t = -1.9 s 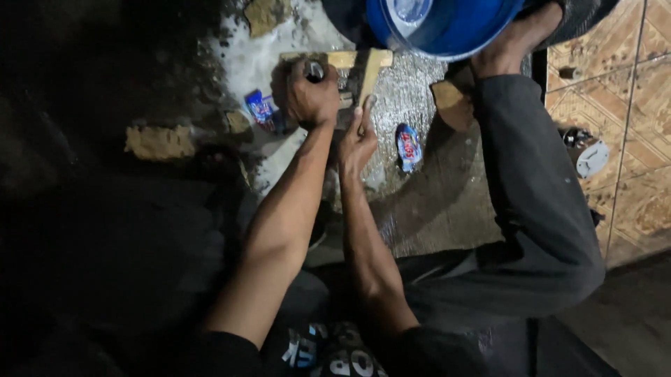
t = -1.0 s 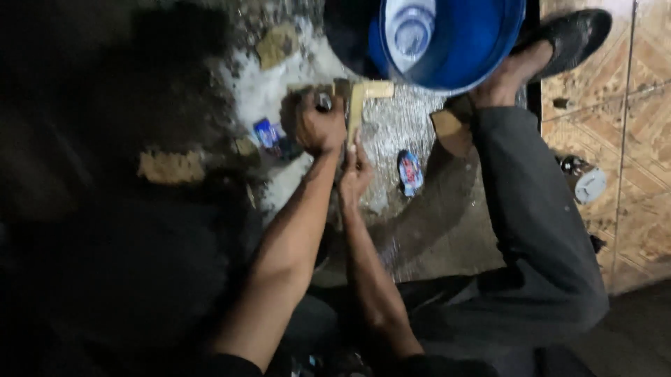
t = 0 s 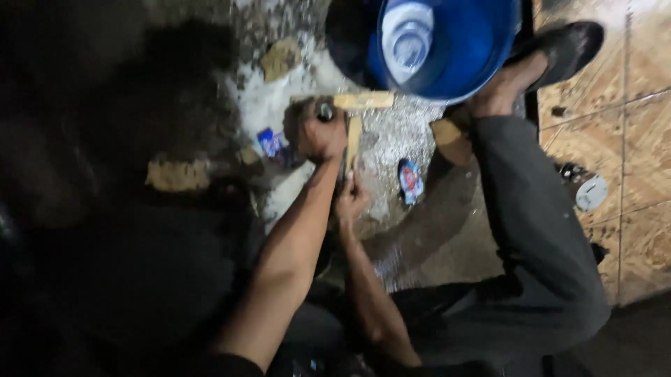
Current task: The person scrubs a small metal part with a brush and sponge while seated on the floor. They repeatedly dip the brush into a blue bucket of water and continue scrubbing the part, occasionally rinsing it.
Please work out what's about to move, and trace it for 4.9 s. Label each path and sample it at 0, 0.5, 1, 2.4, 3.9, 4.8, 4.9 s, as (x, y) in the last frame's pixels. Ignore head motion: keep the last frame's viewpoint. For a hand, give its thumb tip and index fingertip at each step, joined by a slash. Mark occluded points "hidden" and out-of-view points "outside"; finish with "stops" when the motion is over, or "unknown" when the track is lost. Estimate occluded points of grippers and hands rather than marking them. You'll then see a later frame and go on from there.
silver metal housing: (325, 115) (324, 124) (326, 114) (319, 143) (314, 136) (332, 135) (329, 144)
wooden-handled wire brush: (353, 141) (357, 148) (358, 118) (346, 145) (338, 160) (365, 138) (357, 143)
left hand: (338, 106)/(319, 100) (331, 105)/(317, 103) (333, 107)/(318, 106) (305, 127)/(303, 132) (312, 128)/(310, 133) (324, 122)/(321, 114) (324, 126)/(323, 117)
right hand: (353, 168)/(356, 159) (360, 164)/(363, 156) (361, 156)/(363, 147) (347, 171)/(350, 166) (346, 184)/(348, 170) (366, 167)/(360, 161) (360, 167)/(355, 163)

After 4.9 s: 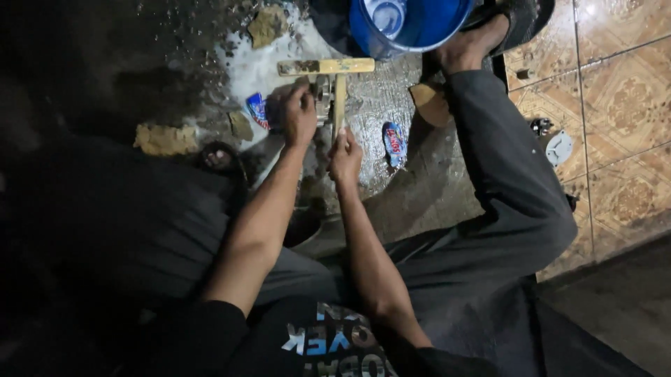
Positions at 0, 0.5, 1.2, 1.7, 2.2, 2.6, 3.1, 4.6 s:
silver metal housing: (312, 104) (307, 99) (304, 99) (301, 101) (327, 104) (394, 114) stops
wooden-handled wire brush: (340, 105) (333, 100) (360, 106) stops
left hand: (307, 87)/(306, 80) (324, 70)/(319, 67) (326, 73)/(315, 66) (321, 75)/(317, 79) (392, 26)/(397, 25) (538, 225)/(546, 213) (536, 215)/(531, 223) (521, 202)/(526, 207)
right hand: (343, 128)/(338, 127) (335, 125)/(338, 115) (404, 101)/(426, 81) (443, 146)/(489, 93) (489, 194)/(575, 157) (508, 217)/(620, 239) (494, 209)/(615, 244) (504, 204)/(610, 237)

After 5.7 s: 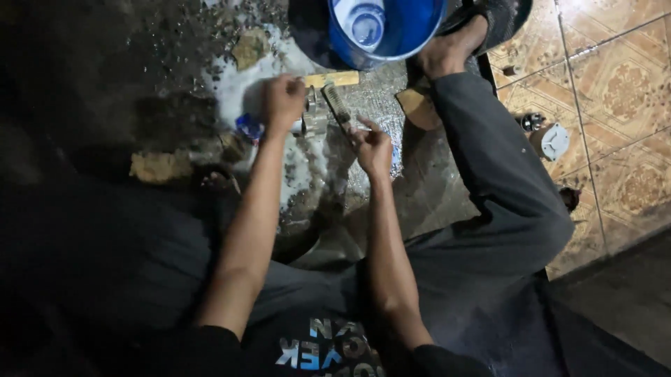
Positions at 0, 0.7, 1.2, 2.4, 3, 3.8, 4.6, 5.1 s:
silver metal housing: (302, 114) (300, 112) (291, 116) (298, 109) (297, 106) (294, 112) (288, 119) (288, 119)
wooden-handled wire brush: (342, 115) (348, 123) (342, 116) (330, 108) (330, 120) (337, 103) (325, 175) (325, 175)
yellow sponge: (418, 107) (418, 107) (418, 107) (418, 107) (418, 107) (418, 107) (402, 124) hidden
blue plastic bucket: (385, 28) (385, 28) (385, 28) (385, 28) (385, 28) (385, 28) (385, 28) (386, 48)
left hand: (302, 79)/(300, 79) (306, 79)/(309, 89) (308, 88)/(304, 102) (312, 91)/(306, 92) (306, 73)/(308, 95) (311, 74)/(306, 90) (343, 45)/(318, 37) (343, 85)/(322, 54)
right hand: (351, 128)/(357, 116) (385, 117)/(402, 85) (345, 148)/(356, 135) (329, 138)/(339, 125) (330, 140)/(340, 128) (333, 120)/(343, 107) (418, 99)/(406, 93) (387, 50)/(388, 34)

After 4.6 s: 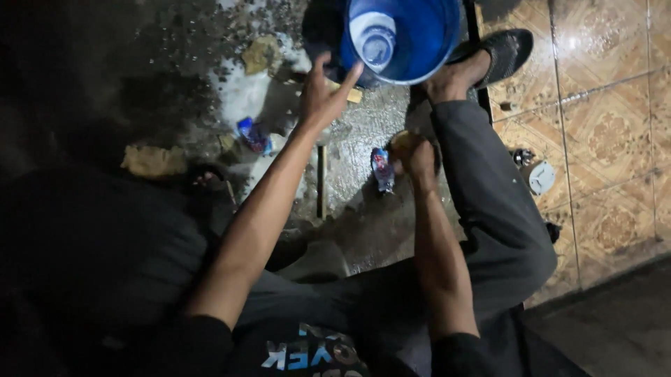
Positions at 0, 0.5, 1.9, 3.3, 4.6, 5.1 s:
silver metal housing: (290, 141) (290, 141) (287, 129) (309, 148) (276, 100) (338, 141)
yellow sponge: (403, 143) hidden (306, 133) (355, 130) (336, 141) (387, 125)
blue plastic bucket: (401, 38) (394, 71) (384, 48) stops
left hand: (355, 64)/(330, 52) (348, 99)/(330, 68) (308, 109)/(300, 111) (298, 103)/(308, 101) (244, 68)/(274, 69) (360, 134)/(338, 94)
right hand: (420, 122)/(408, 113) (393, 70)/(396, 55) (306, 145)/(311, 116) (353, 131)/(350, 119) (346, 129)/(350, 114) (377, 130)/(393, 116)

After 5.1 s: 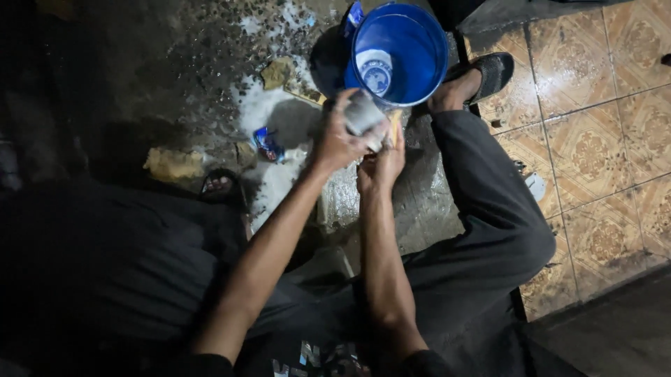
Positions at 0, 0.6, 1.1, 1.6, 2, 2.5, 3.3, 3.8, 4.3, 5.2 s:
silver metal housing: (365, 118) (322, 102) (322, 106) (310, 119) (323, 109) (341, 116) (341, 103) (361, 122) (369, 123) (357, 97)
yellow sponge: (395, 128) (352, 111) (349, 115) (348, 117) (347, 118) (376, 115) (368, 153) (377, 168) (383, 171) (393, 156)
left hand: (377, 124)/(359, 91) (336, 92)/(316, 79) (324, 98)/(309, 75) (312, 108)/(295, 83) (320, 102)/(303, 75) (333, 81)/(347, 90) (307, 98)/(326, 63) (333, 163)/(346, 32) (339, 162)/(356, 35) (323, 67)/(339, 63)
right hand: (388, 131)/(401, 119) (346, 122)/(347, 106) (352, 119)/(354, 108) (336, 151)/(335, 145) (340, 132)/(340, 122) (375, 111)/(381, 96) (403, 122)/(380, 108) (382, 142)/(393, 106) (391, 146)/(402, 106) (382, 151)/(406, 114)

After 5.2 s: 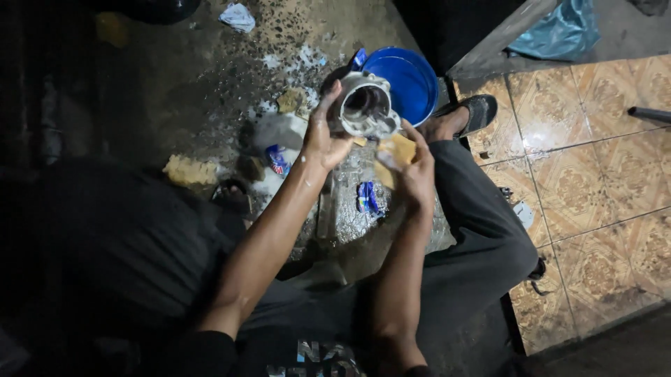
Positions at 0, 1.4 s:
silver metal housing: (364, 106) (331, 130)
yellow sponge: (393, 159) (360, 93)
left hand: (337, 79)/(350, 79) (296, 118)/(328, 121)
right hand: (384, 153)/(405, 124) (344, 89)/(349, 81)

